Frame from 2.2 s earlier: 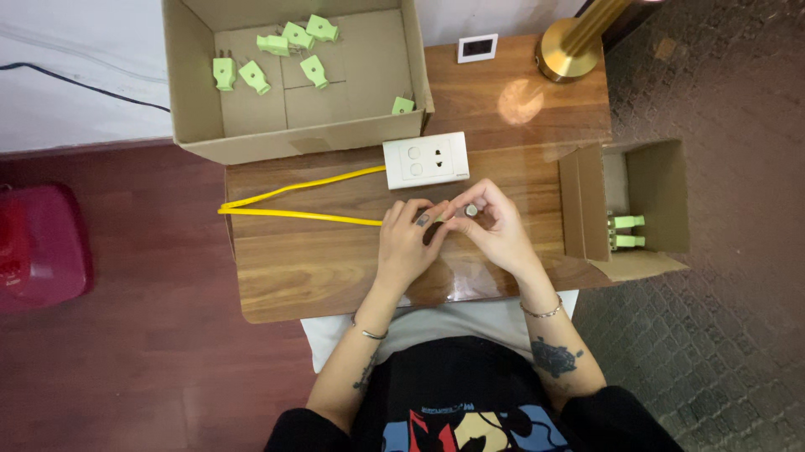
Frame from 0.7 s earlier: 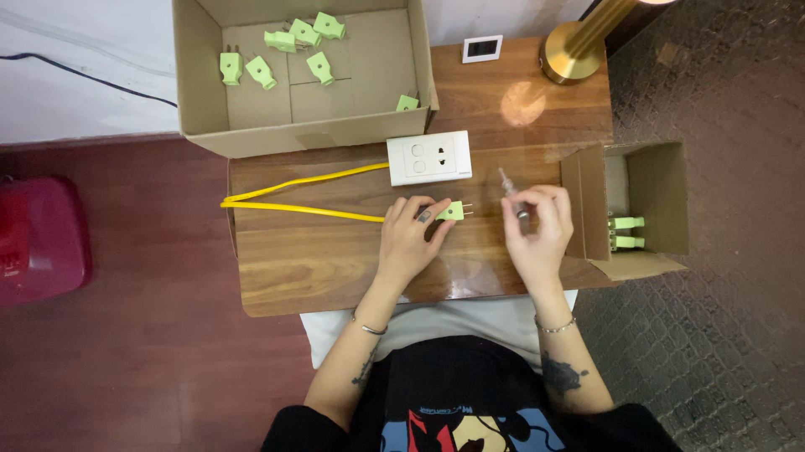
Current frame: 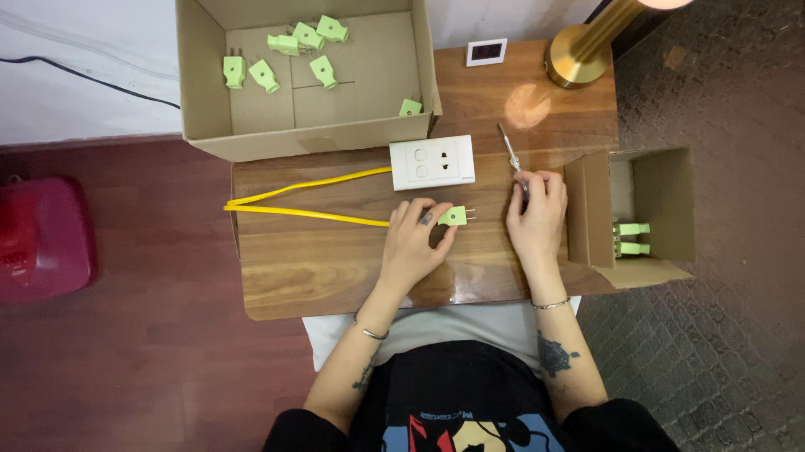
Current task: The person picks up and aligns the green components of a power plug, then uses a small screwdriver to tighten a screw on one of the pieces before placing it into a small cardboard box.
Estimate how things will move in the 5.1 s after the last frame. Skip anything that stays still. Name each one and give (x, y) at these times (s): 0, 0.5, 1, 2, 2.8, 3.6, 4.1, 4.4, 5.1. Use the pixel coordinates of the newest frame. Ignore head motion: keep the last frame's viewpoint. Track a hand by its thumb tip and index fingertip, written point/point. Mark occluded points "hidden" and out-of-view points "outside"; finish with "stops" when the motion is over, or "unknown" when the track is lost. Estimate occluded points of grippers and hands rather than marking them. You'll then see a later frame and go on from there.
green plug cover half: (455, 216) (455, 215) (456, 215) (450, 226) (451, 227) (467, 201) (458, 209) (458, 208) (466, 195)
left hand: (453, 229)/(449, 209) (450, 229)/(449, 207) (452, 229)/(449, 207) (425, 236)/(428, 229) stops
right hand: (520, 189)/(520, 182) (491, 206)/(486, 199) (487, 206)/(480, 196) (455, 236)/(457, 219) (453, 238)/(455, 218) (476, 209)/(470, 192) (474, 211)/(461, 205) (474, 212)/(461, 206) (476, 207)/(469, 198)

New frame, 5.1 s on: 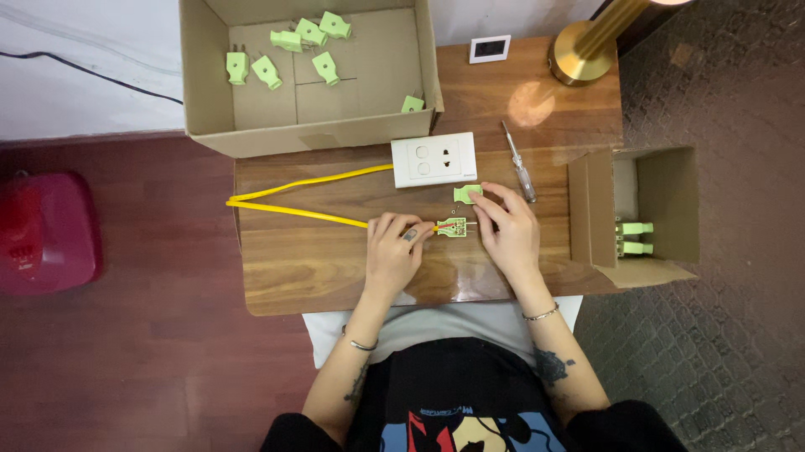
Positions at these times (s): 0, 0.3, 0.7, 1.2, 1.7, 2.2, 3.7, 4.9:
left hand: (432, 231)/(433, 228) (431, 231)/(433, 228) (432, 231)/(432, 228) (431, 230)/(433, 227) (431, 230)/(433, 227) (432, 231)/(433, 228) (431, 232)/(432, 229) (412, 240)/(430, 230)
right hand: (477, 205)/(470, 196) (476, 212)/(471, 208) (472, 225)/(471, 223) (481, 216)/(479, 215) (482, 213)/(482, 212) (471, 234)/(472, 229) (483, 219)/(484, 218) (461, 237)/(462, 219)

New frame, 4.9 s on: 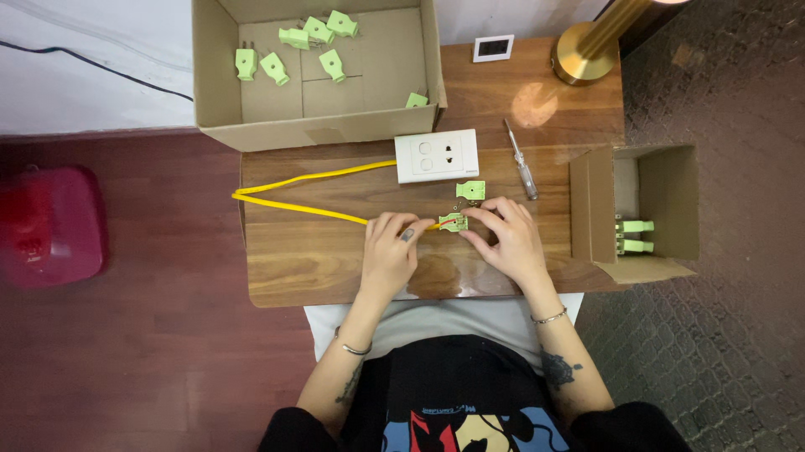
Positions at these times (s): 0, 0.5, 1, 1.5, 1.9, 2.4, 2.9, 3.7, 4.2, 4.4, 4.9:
left hand: (414, 234)/(432, 225) (416, 209)/(421, 208) (426, 202)/(437, 197) (417, 204)/(428, 198) (416, 211)/(425, 203) (427, 220)/(436, 212) (458, 236)/(449, 211) stops
right hand: (462, 232)/(464, 214) (463, 232)/(464, 214) (463, 232)/(464, 213) (462, 231)/(464, 213) (462, 233)/(462, 215) (462, 233)/(463, 215) (479, 219)/(476, 208) (482, 216)/(483, 212) (475, 227)/(474, 224) stops

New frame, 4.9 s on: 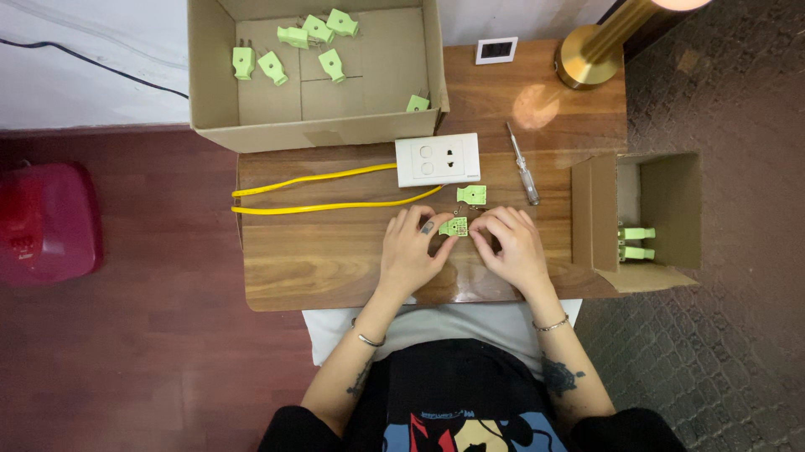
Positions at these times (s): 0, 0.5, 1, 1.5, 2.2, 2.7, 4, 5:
right hand: (473, 235)/(473, 231) (468, 236)/(467, 233) (488, 214)/(488, 211) (482, 219)/(482, 218) (474, 223)/(476, 223) (473, 223)/(474, 222) (480, 215)/(482, 199) (491, 208)/(490, 197)

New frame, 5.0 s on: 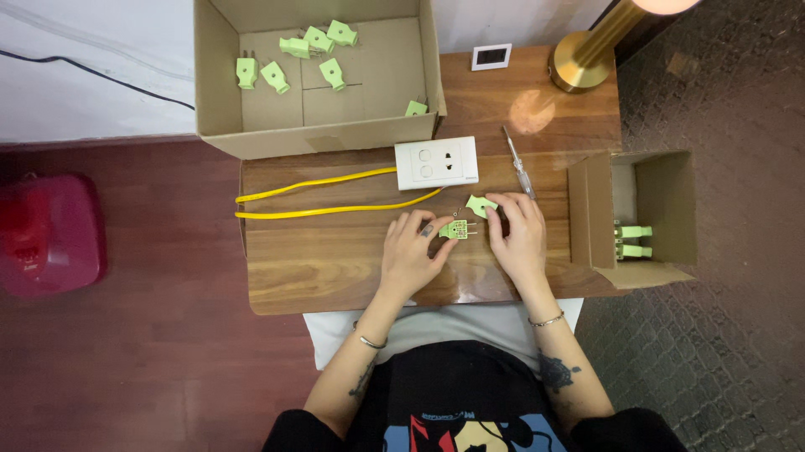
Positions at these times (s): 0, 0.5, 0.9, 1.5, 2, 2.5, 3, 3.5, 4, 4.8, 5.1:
green plug cover half: (481, 206) (482, 206) (482, 206) (455, 230) (455, 229) (454, 232) (455, 232) stops
left hand: (454, 242)/(451, 220) (454, 242)/(451, 221) (453, 242)/(450, 220) (449, 244)/(446, 215) (449, 244)/(447, 215) (452, 239)/(445, 227) (447, 239)/(446, 230) (433, 222)/(448, 222) (422, 228)/(434, 220) (430, 224)/(429, 221) (450, 233)/(447, 230)
right hand: (489, 209)/(488, 198) (483, 217)/(491, 195) (480, 218)/(490, 198) (459, 240)/(459, 219) (459, 240)/(458, 219) (459, 241)/(455, 224) (465, 238)/(466, 234) stops

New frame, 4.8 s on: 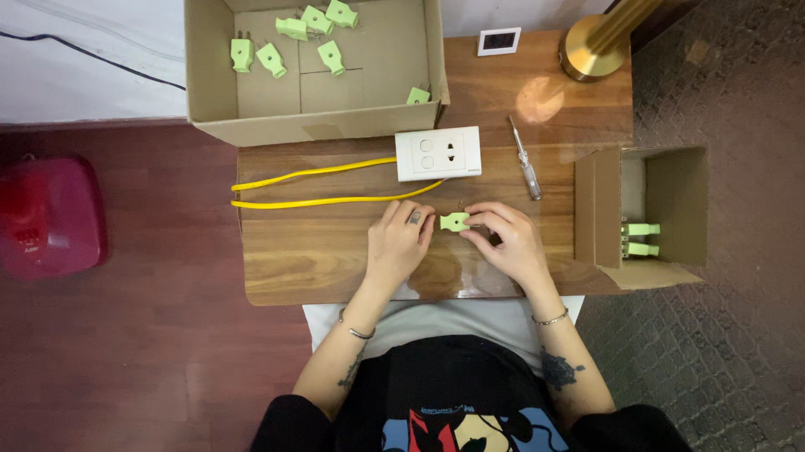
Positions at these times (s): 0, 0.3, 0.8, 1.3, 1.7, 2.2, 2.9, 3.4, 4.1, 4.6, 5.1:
left hand: (430, 217)/(430, 215) (451, 227)/(448, 225) (457, 228)/(454, 223) (454, 234)/(454, 229) (453, 234)/(454, 230) (452, 233)/(453, 228) (450, 234)/(451, 228) (451, 235)/(452, 228) (456, 236)/(452, 224) (454, 235)/(451, 219) (445, 238)/(451, 226)

